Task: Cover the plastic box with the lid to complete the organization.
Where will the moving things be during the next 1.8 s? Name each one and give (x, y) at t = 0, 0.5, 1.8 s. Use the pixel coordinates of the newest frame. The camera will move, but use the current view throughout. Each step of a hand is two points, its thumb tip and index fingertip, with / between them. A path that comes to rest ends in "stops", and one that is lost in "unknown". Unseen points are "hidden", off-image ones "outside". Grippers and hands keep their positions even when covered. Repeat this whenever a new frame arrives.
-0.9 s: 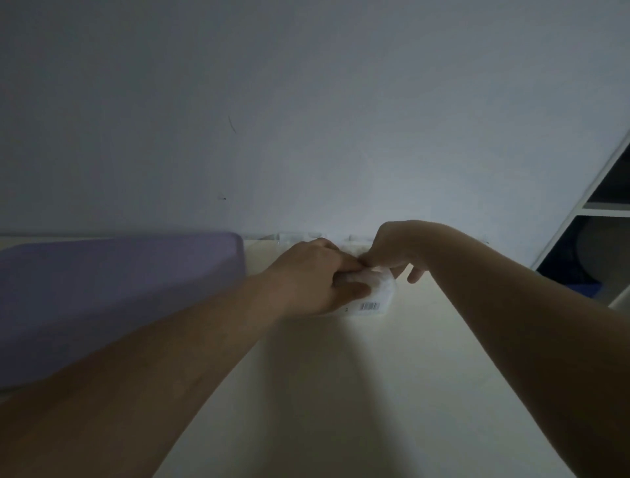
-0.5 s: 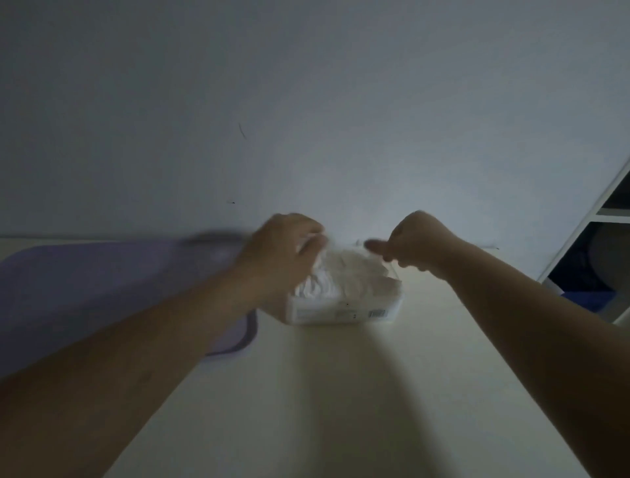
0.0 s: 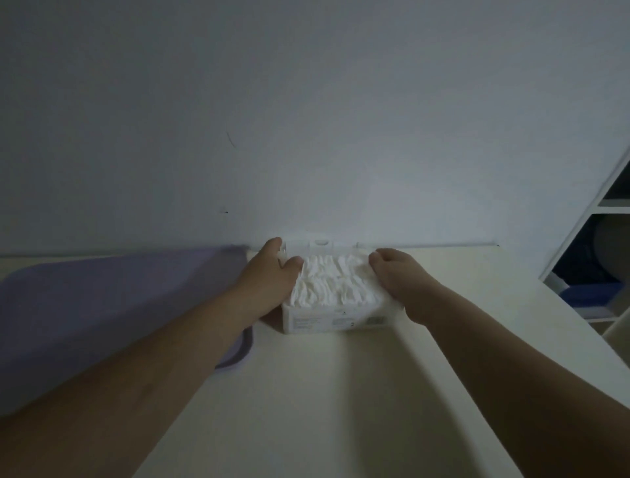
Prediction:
clear plastic box with hinged lid: (339, 301) (355, 312) (331, 313)
left hand: (298, 257)/(291, 249) (292, 261)/(296, 242) (298, 304)/(301, 286)
right hand: (375, 258)/(369, 271) (391, 263)/(379, 247) (376, 269)/(373, 265)

